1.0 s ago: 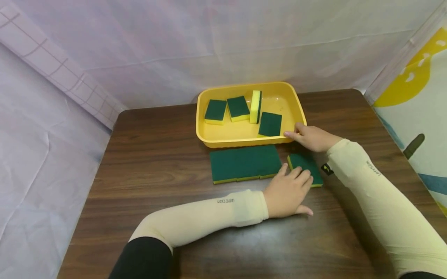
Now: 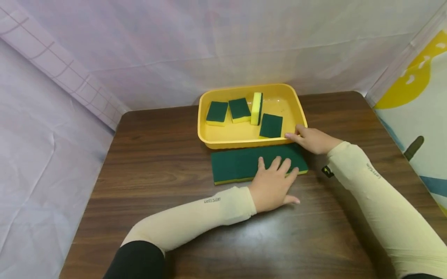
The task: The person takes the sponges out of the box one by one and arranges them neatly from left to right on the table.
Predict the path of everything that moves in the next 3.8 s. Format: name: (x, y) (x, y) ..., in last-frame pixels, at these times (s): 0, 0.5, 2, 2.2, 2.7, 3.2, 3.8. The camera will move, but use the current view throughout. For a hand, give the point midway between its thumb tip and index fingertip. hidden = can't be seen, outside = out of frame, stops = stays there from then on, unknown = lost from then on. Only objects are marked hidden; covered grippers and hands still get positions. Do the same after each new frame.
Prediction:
left hand: (295, 183) (267, 191) (264, 188) (264, 188) (259, 164) (234, 115) (224, 111)

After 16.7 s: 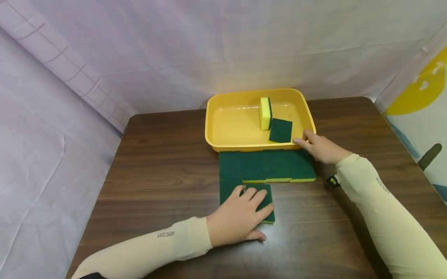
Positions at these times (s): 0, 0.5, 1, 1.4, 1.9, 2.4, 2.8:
left hand: (269, 222) (269, 232) (269, 227) (269, 225) (271, 222) (269, 174) (265, 114)

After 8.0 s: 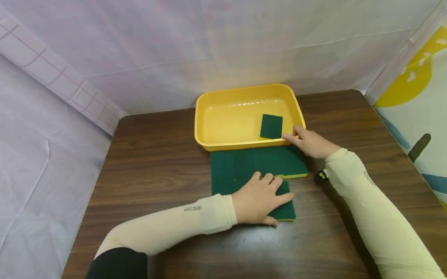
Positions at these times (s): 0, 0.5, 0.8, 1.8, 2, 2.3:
left hand: (285, 210) (290, 247) (289, 243) (296, 196) (288, 148) (280, 128)

